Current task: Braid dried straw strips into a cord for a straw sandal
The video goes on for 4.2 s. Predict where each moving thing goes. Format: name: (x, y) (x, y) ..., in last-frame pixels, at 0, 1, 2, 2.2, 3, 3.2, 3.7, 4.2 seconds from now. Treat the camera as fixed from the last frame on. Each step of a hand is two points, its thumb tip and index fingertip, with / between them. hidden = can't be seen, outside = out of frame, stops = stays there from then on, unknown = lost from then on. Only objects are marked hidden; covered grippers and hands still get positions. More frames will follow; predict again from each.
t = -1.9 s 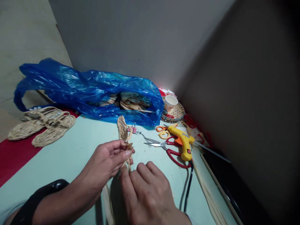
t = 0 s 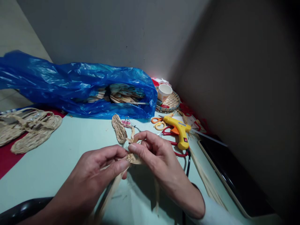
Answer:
braided straw strips: (131, 157) (136, 147) (135, 149) (140, 145) (127, 152) (129, 152) (126, 150) (122, 153)
left hand: (133, 157)/(129, 168) (128, 150)/(125, 158) (140, 193)/(142, 184) (134, 176)/(137, 176) (134, 160)/(132, 157) (135, 153)/(132, 152) (129, 145)/(124, 150) (129, 145)/(123, 145)
right hand: (129, 144)/(132, 149) (132, 141)/(142, 152) (134, 139)/(139, 146) (137, 137)/(142, 145) (127, 152)/(130, 156) (130, 150)/(131, 150) (133, 153)/(131, 161) unknown

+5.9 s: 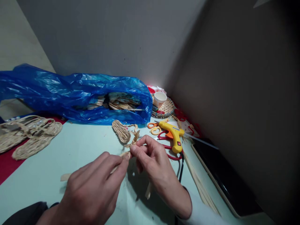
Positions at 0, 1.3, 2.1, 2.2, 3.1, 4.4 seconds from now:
braided straw strips: (128, 153) (122, 152) (130, 160) (132, 160) (127, 154) (129, 158)
left hand: (117, 170)/(132, 161) (126, 147)/(123, 158) (134, 159)/(128, 152) (134, 160)/(128, 153) (133, 158)/(126, 156) (132, 161)/(125, 156)
right hand: (129, 144)/(134, 153) (126, 157)/(125, 167) (127, 143)/(132, 152) (129, 143)/(135, 154) (121, 155)/(131, 163) (128, 151)/(140, 165)

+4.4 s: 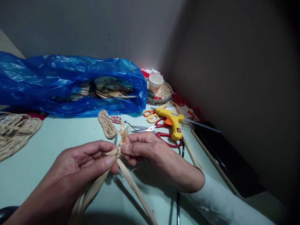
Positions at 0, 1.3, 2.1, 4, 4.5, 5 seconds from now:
braided straw strips: (119, 153) (124, 137) (117, 148) (51, 137) (100, 143) (104, 145)
small woven straw sole: (107, 124) (107, 124) (107, 124) (85, 120) (98, 119) (100, 119)
pink binder clip: (115, 119) (115, 119) (115, 119) (107, 131) (109, 140) (109, 143)
left hand: (122, 157)/(116, 150) (117, 169)/(135, 161) (125, 149)/(119, 154) (54, 131)/(58, 133) (104, 138)/(100, 153) (108, 141)/(106, 153)
right hand: (116, 146)/(132, 161) (121, 137)/(128, 143) (120, 149)/(114, 151) (110, 130)/(113, 132) (107, 142)/(111, 137) (108, 149)/(111, 141)

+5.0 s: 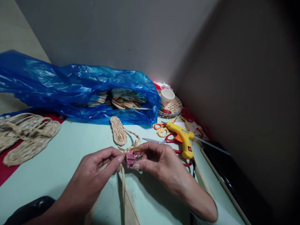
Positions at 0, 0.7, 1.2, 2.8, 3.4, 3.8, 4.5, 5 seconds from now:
braided straw strips: (122, 157) (120, 159) (121, 161) (118, 158) (113, 143) (110, 139) (119, 152) (131, 137)
small woven straw sole: (118, 131) (118, 131) (118, 131) (121, 128) (110, 121) stops
pink binder clip: (131, 158) (132, 158) (132, 159) (126, 151) (119, 135) (115, 130) (125, 144) (134, 130)
left hand: (126, 155)/(123, 166) (123, 155)/(122, 162) (124, 158)/(126, 163) (124, 154)/(115, 166) (123, 140)/(117, 145) (119, 138)/(113, 141) (128, 150)/(123, 157) (139, 134)/(135, 140)
right hand: (128, 164)/(129, 155) (131, 158)/(133, 157) (130, 157)/(132, 157) (148, 149)/(143, 149) (130, 123)/(129, 127) (126, 119)/(126, 123) (137, 134)/(135, 135) (148, 122)/(142, 123)

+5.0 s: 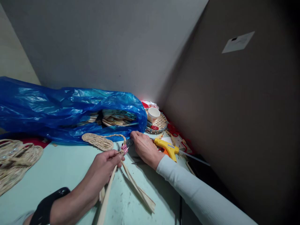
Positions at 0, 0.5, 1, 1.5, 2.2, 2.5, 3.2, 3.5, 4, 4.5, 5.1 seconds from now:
braided straw strips: (120, 157) (123, 157) (125, 161) (124, 163) (127, 167) (128, 167) (133, 169) (134, 167) (132, 169) (130, 169) (131, 172)
pink binder clip: (124, 149) (127, 146) (127, 152) (127, 152) (132, 154) stops
left hand: (128, 153)/(125, 160) (131, 151)/(124, 161) (132, 159)/(125, 168) (131, 161)/(123, 171) (132, 167)/(125, 167) (129, 168)/(126, 178) (129, 178)/(128, 191) (139, 164)/(134, 171) (139, 171)/(131, 176) (135, 168)/(130, 174) (129, 176)/(128, 189)
right hand: (137, 139)/(131, 140) (135, 137)/(134, 139) (133, 144)/(135, 141) (142, 142)/(137, 140) (130, 169)/(129, 177) (131, 170)/(130, 176) (135, 170)/(133, 176) (134, 169)/(133, 174) (136, 199)/(127, 189) (133, 170)/(132, 176) (134, 172)/(135, 190)

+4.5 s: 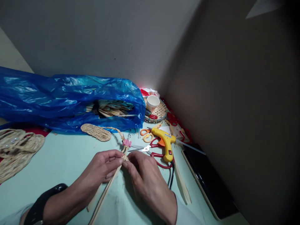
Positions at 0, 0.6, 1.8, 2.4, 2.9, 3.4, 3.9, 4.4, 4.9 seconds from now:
braided straw strips: (124, 157) (126, 160) (128, 159) (126, 162) (126, 161) (128, 165) stops
left hand: (128, 157)/(125, 161) (123, 164)/(122, 174) (133, 159)/(126, 166) (133, 159)/(126, 165) (133, 165)/(127, 164) (124, 173)/(124, 184) (127, 158)/(124, 166) (133, 172)/(130, 167) (130, 163)/(122, 171)
right hand: (127, 159)/(127, 163) (128, 160)/(128, 175) (130, 161)/(129, 175) (121, 191)/(119, 183) (127, 160)/(126, 170) (129, 160)/(128, 177) (128, 163)/(127, 178) (128, 162)/(126, 176) (127, 166)/(128, 174)

